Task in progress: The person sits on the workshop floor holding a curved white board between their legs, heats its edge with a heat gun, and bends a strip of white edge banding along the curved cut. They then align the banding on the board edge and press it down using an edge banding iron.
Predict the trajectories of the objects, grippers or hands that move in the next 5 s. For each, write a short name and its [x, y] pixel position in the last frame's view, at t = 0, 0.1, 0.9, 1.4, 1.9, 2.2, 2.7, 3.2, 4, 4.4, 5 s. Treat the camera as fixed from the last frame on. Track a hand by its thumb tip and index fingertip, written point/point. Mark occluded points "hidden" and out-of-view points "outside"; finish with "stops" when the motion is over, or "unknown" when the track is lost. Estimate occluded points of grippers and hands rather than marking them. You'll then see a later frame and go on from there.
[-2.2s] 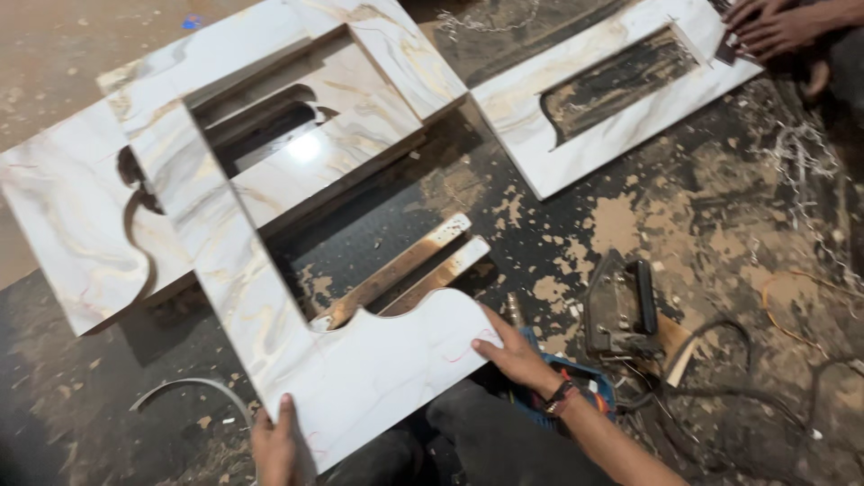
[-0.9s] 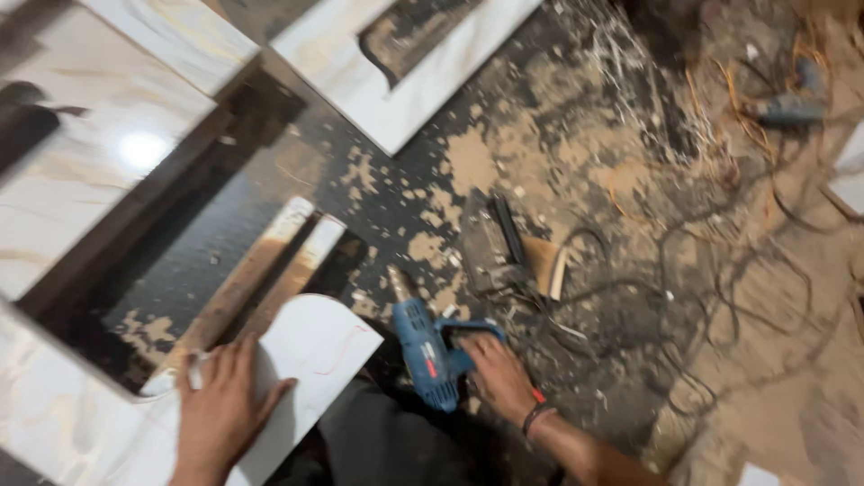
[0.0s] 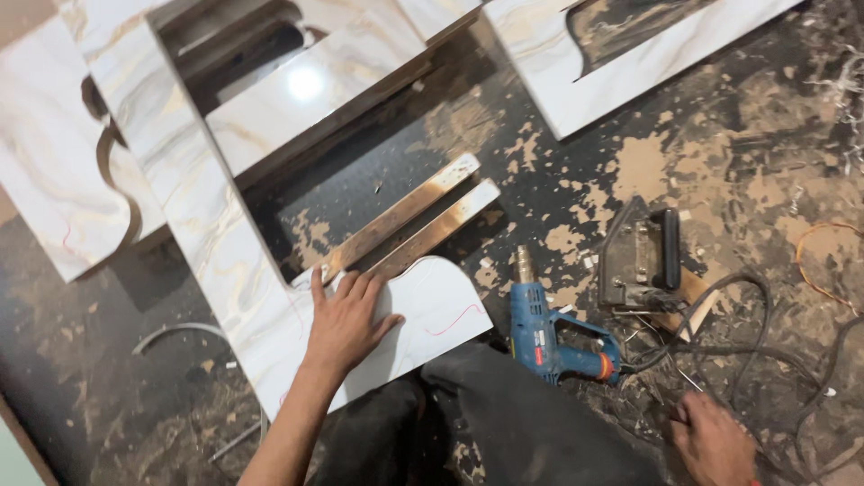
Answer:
curved white marble-pattern board: [236, 270] [235, 275] [235, 290] [232, 294] [231, 296] [232, 296] [232, 295] [220, 298] stops
blue heat gun: [540, 335] [540, 335] [540, 335] [540, 335] [540, 335] [540, 335] [540, 335] [536, 332] [571, 316] [581, 264] [578, 277]
flat dark slotted metal blade: hidden [674, 409] [530, 251] [533, 247] [534, 245] [522, 250] [528, 214] [511, 217] stops
left hand: [400, 319]/[379, 276] [399, 316]/[378, 275] [406, 327]/[380, 282] [410, 327]/[384, 281] [409, 328]/[384, 283] [411, 327]/[386, 285] [411, 326]/[385, 284] [399, 323]/[372, 295] [345, 306]/[350, 287] [390, 305]/[384, 287] [387, 307]/[378, 284]
right hand: [672, 423]/[685, 413] [665, 420]/[683, 407] [545, 227]/[543, 228] [537, 225]/[533, 231] [536, 227]/[533, 229] [523, 234]/[522, 236] [533, 242]/[515, 212] [563, 344]/[555, 306] [614, 371]/[610, 336] [643, 323]/[585, 296] [615, 295]/[602, 314]

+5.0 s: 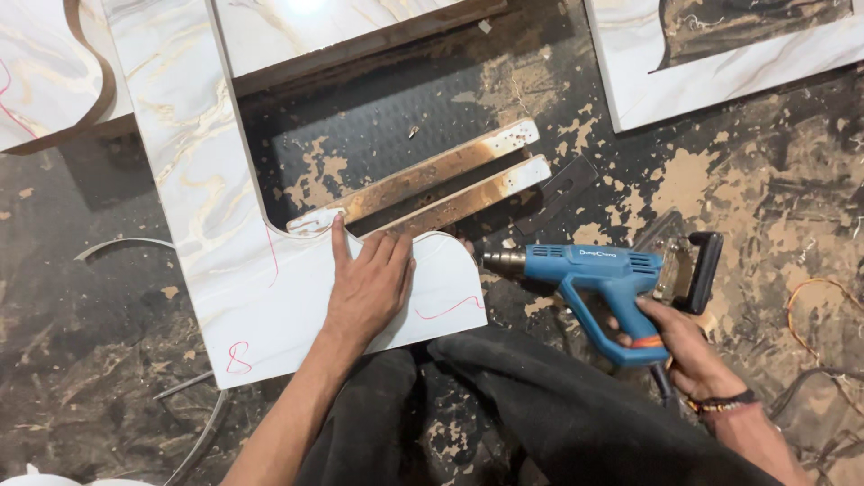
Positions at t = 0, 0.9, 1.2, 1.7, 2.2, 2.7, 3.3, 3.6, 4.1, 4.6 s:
blue heat gun: [601, 273] [631, 243] [629, 241] stops
right hand: [638, 299]/[616, 315] [672, 280]/[652, 278] [671, 280]/[653, 278] [669, 278]/[649, 272] [670, 278]/[649, 273] [669, 277]/[648, 270] [668, 277]/[650, 267] [667, 277]/[645, 269] [667, 278]/[646, 273] [666, 279]/[646, 276]

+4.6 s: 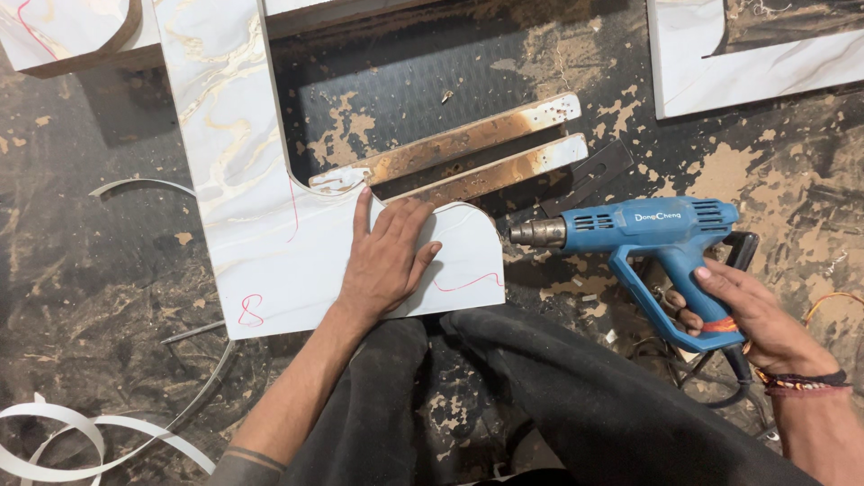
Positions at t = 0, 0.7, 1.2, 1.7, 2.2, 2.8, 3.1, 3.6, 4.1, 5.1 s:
blue heat gun: [659, 231] [659, 230] [657, 229] [658, 229] [658, 228] [658, 230] [658, 230] [685, 263] [590, 279] [609, 267]
left hand: [438, 242]/[424, 204] [438, 243]/[426, 206] [439, 243]/[424, 205] [438, 243]/[425, 205] [437, 245]/[424, 205] [437, 245]/[424, 206] [437, 245]/[424, 206] [438, 246]/[429, 207] [392, 228]/[381, 195] [233, 230]/[229, 223]
right hand: [697, 275]/[674, 271] [698, 275]/[676, 269] [697, 274]/[673, 268] [699, 273]/[673, 264] [698, 273]/[672, 270] [697, 273]/[673, 268] [697, 272]/[674, 269] [681, 321]/[642, 316] [563, 317]/[543, 331] [562, 248]/[562, 205]

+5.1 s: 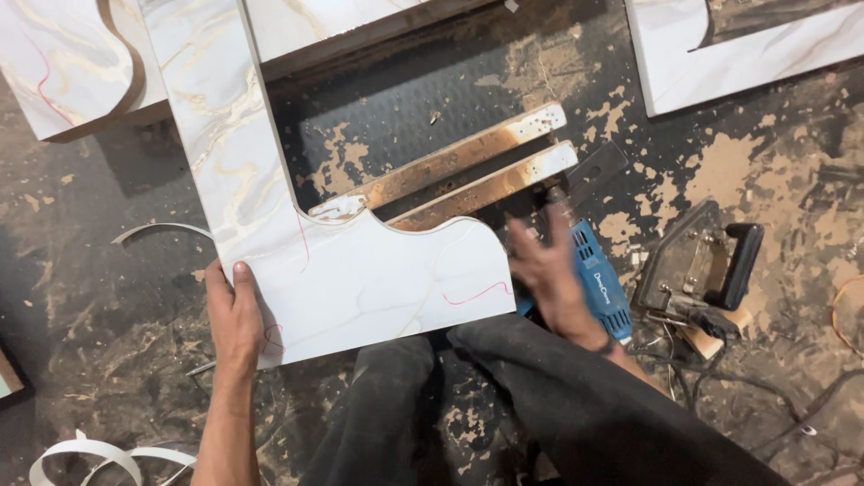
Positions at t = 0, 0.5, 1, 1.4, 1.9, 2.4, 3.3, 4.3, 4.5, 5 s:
curved white marble-pattern board: [247, 196] [253, 196] [254, 196] [258, 203] [262, 193] [263, 198] [277, 205] [278, 201] [279, 198] [286, 198]
flat dark slotted metal blade: [589, 174] [589, 174] [589, 174] [589, 174] [589, 174] [589, 174] [589, 174] [628, 177] [672, 161] [570, 179]
left hand: [238, 264]/[236, 257] [239, 267]/[242, 262] [243, 265]/[245, 261] [244, 269]/[244, 264] [249, 262]/[252, 260] [250, 268]/[255, 260] [263, 267]/[267, 260] [264, 266]/[269, 264] [268, 265]/[270, 261] [274, 265]/[275, 262]
right hand: [551, 255]/[552, 212] [508, 267]/[503, 233] [534, 232]/[510, 236] [494, 218]/[485, 242] [503, 209]/[486, 234] [513, 235]/[485, 240] [511, 221]/[486, 232] [644, 190]/[653, 184] [646, 167]/[652, 170] [554, 185]/[551, 193]

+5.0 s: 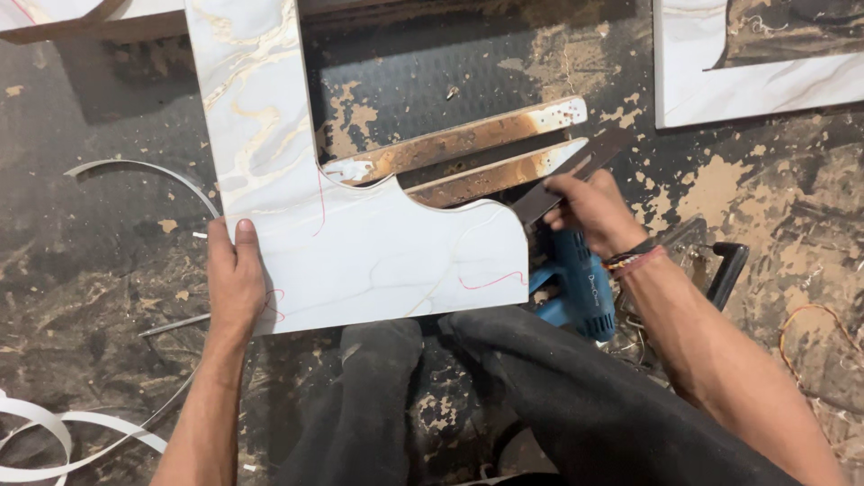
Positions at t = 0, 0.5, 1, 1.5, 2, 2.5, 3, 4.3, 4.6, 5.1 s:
curved white marble-pattern board: [266, 151] [266, 151] [266, 153] [266, 149] [265, 146] [190, 133] [178, 120] [178, 130] stops
blue heat gun: [583, 281] [583, 281] [583, 281] [583, 281] [583, 281] [598, 275] [634, 260] [625, 196] [627, 186] [616, 182]
flat dark slotted metal blade: [572, 175] [616, 166] [564, 162] [663, 187] [679, 175] stops
left hand: [244, 223]/[245, 221] [243, 222]/[247, 221] [243, 224]/[250, 224] [249, 228]/[218, 209] [472, 246]/[463, 198] [410, 232]/[391, 229] [375, 247]/[368, 237] [380, 227]/[376, 211] [385, 232]/[380, 218] [384, 241]/[382, 214]
right hand: [551, 180]/[546, 189] [595, 163]/[588, 170] [541, 170]/[539, 180] [664, 190]/[652, 197] [595, 320]/[607, 322] [537, 327]/[555, 312] [588, 363]/[599, 346] [675, 250]/[635, 229] [681, 240]/[640, 221] [680, 230]/[643, 222]

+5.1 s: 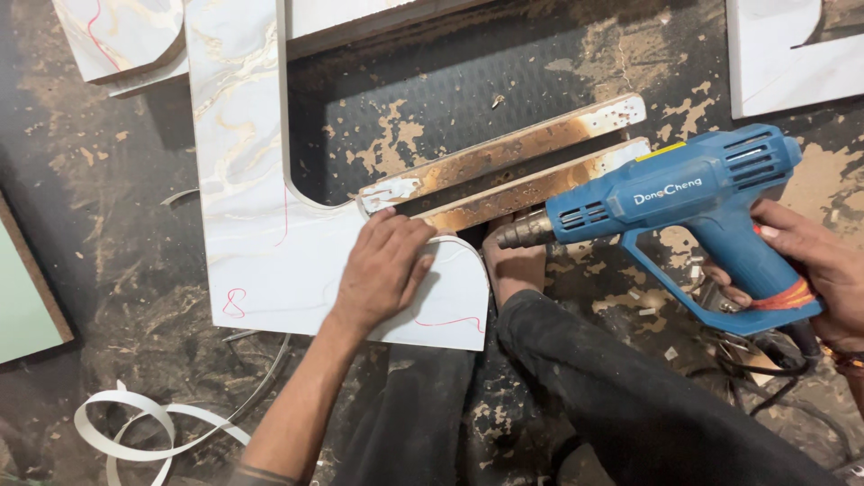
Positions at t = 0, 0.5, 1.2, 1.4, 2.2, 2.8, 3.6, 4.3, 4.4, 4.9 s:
blue heat gun: [675, 196] [669, 198] [665, 198] [666, 197] [668, 195] [665, 194] [733, 215] [687, 197] stops
left hand: [433, 253]/[430, 226] [430, 274]/[424, 243] [438, 285]/[433, 259] [435, 283]/[430, 256] [435, 284]/[429, 256] [434, 284]/[426, 256] [294, 246]/[279, 225] [220, 259]/[222, 264] [221, 260]/[225, 263] [244, 310]/[266, 291]
right hand: [765, 231]/[718, 222] [757, 231]/[713, 228] [752, 230]/[710, 227] [753, 228]/[707, 220] [757, 230]/[705, 218] [742, 225]/[702, 214] [744, 275]/[698, 256] [642, 257]/[622, 254] [649, 238]/[619, 225] [493, 175]/[447, 171]

